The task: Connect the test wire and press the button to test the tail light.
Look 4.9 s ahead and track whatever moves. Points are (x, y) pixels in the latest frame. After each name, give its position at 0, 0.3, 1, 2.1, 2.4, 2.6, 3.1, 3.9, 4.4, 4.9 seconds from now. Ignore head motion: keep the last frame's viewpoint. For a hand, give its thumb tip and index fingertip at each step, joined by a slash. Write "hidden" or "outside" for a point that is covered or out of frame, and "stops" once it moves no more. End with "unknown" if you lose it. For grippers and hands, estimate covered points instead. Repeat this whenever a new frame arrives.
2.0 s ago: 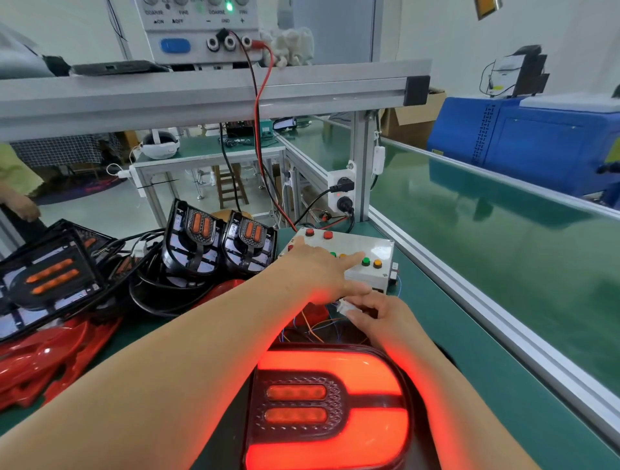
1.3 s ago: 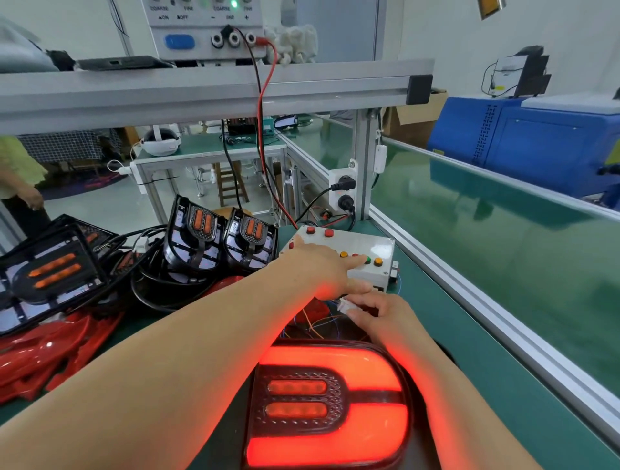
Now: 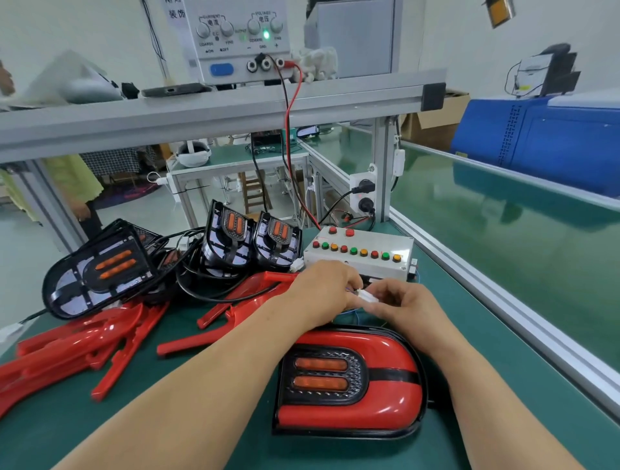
red and black tail light: (349, 382) (349, 382) (349, 382) (349, 382) (349, 382) (349, 382) (349, 382) (361, 383) (376, 427) (350, 468)
test wires with white connector: (356, 294) (357, 293) (357, 295) (356, 296) (327, 285) (321, 290) (357, 300) stops
left hand: (368, 303)/(360, 289) (368, 300)/(359, 292) (365, 303)/(358, 296) (366, 304)/(357, 298) (331, 289)/(324, 287) (325, 296)/(316, 292) (270, 308)/(274, 310) (298, 352)/(320, 370) (265, 318)/(305, 328) outside/(360, 384)
right hand: (361, 305)/(362, 298) (361, 303)/(360, 298) (361, 305)/(361, 299) (360, 307)/(361, 302) (369, 305)/(368, 302) (370, 318)/(368, 310) (408, 315)/(408, 287) (391, 314)/(381, 334) (369, 328)/(396, 349) (277, 378)/(334, 369)

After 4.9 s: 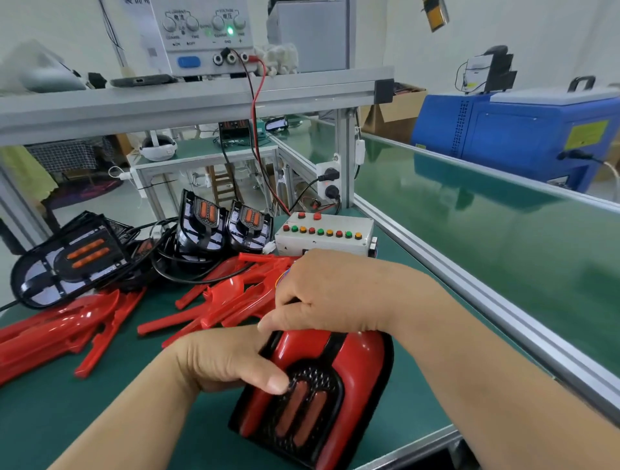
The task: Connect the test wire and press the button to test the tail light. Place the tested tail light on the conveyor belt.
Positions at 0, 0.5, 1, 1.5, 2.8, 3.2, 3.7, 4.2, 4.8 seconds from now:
red and black tail light: (315, 388) (269, 330) (269, 286) (395, 231) outside outside outside outside hidden
left hand: (299, 398)/(325, 335) (248, 333)/(279, 319) (230, 259)/(272, 272) (356, 241)/(372, 234) outside outside outside (458, 320)/(478, 316) (224, 307)/(238, 299)
right hand: (253, 323)/(301, 319) (355, 259)/(345, 260) (286, 285)/(275, 277) (427, 237)/(391, 230) outside outside outside outside (290, 293)/(271, 294)

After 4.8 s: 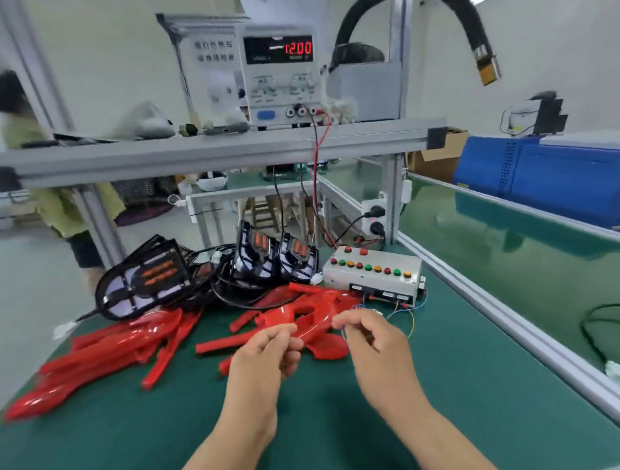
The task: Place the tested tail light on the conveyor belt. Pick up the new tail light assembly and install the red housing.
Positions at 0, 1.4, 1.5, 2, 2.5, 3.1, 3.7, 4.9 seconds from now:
black tail light assembly: (145, 281) (145, 281) (148, 278) (150, 278) (173, 271) (274, 282) (257, 310) (223, 345)
left hand: (283, 335)/(297, 328) (159, 291)/(164, 289) (154, 295)/(157, 289) (159, 301)/(160, 298) (202, 286)/(195, 286) (222, 268)/(236, 262) (194, 254)/(207, 280) (183, 292)/(191, 302)
right hand: (348, 327)/(331, 327) (250, 328)/(231, 320) (252, 327)/(231, 321) (251, 324)/(232, 321) (226, 328)/(226, 311) (283, 280)/(257, 276) (274, 280)/(241, 291) (242, 306)/(228, 311)

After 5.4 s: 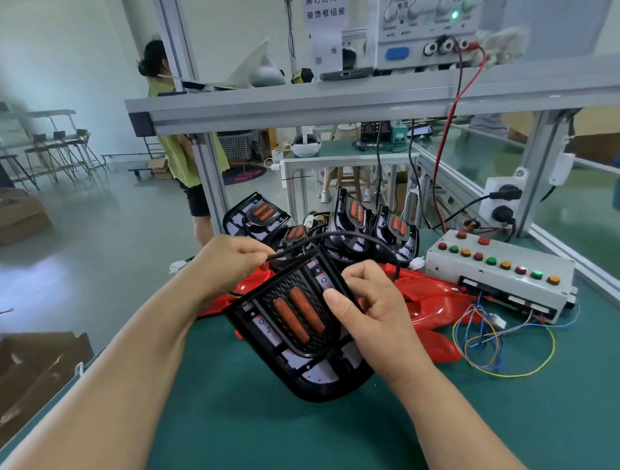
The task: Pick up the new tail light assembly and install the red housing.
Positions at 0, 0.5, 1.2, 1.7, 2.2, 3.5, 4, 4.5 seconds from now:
black tail light assembly: (305, 325) (309, 321) (283, 250) (326, 262) (336, 306) (409, 371) stops
red housing piece: (353, 309) (353, 309) (353, 309) (353, 309) (353, 309) (353, 309) (353, 309) (368, 307)
left hand: (264, 257)/(279, 261) (296, 275)/(309, 266) (234, 193)/(257, 220) (271, 228)/(302, 249) (291, 269)/(318, 283) (361, 325)/(325, 353) (337, 289)/(325, 303) (325, 309)/(332, 301)
right hand: (327, 291)/(333, 309) (322, 290)/(325, 292) (353, 287)/(345, 286) (358, 277)/(349, 257) (392, 282)/(363, 282) (442, 327)/(447, 353) (439, 338)/(452, 361) (451, 333)/(442, 338)

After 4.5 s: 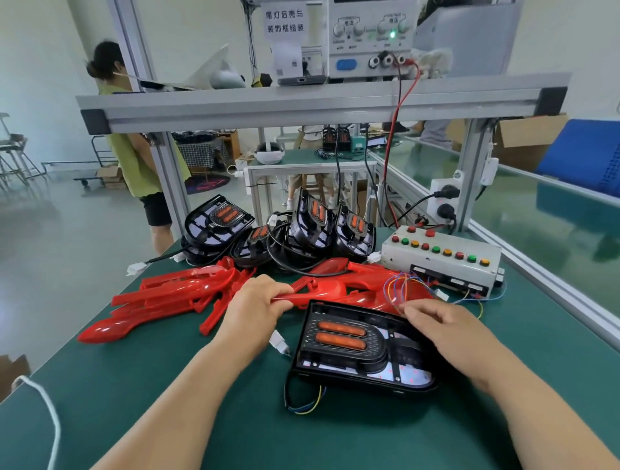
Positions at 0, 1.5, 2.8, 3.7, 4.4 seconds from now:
black tail light assembly: (366, 349) (362, 320) (356, 322) (359, 323) (362, 323)
red housing piece: (329, 295) (373, 336) (366, 332) (373, 337) (371, 342)
left hand: (289, 299)/(296, 291) (332, 343)/(345, 327) (328, 342)/(337, 326) (334, 349)/(342, 332) (341, 360)/(347, 339)
right hand: (402, 311)/(394, 315) (414, 298)/(388, 297) (423, 285)/(383, 290) (414, 289)/(384, 294) (387, 321)/(381, 298)

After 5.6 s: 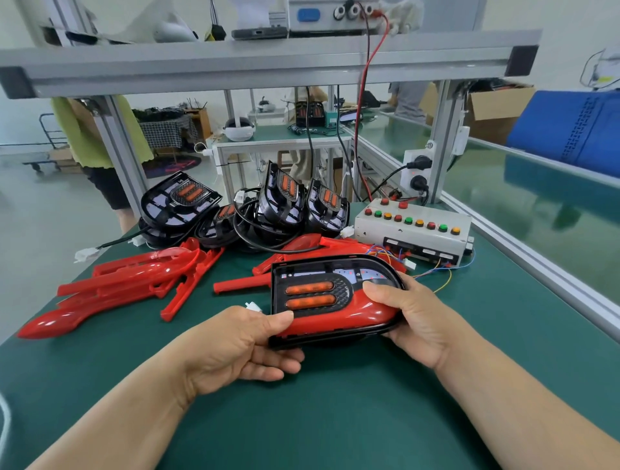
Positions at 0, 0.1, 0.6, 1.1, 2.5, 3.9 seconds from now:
red housing piece: (341, 317) (341, 317) (343, 319) (354, 332) (350, 328) (349, 323)
left hand: (296, 317)/(305, 339) (297, 318)/(304, 339) (298, 324)/(298, 338) (301, 328)/(303, 343) (296, 326)/(295, 337) (206, 271)/(205, 262)
right hand: (361, 294)/(355, 271) (361, 294)/(354, 272) (363, 297)/(356, 268) (373, 270)/(356, 269) (377, 316)/(355, 268) (378, 267)/(355, 272)

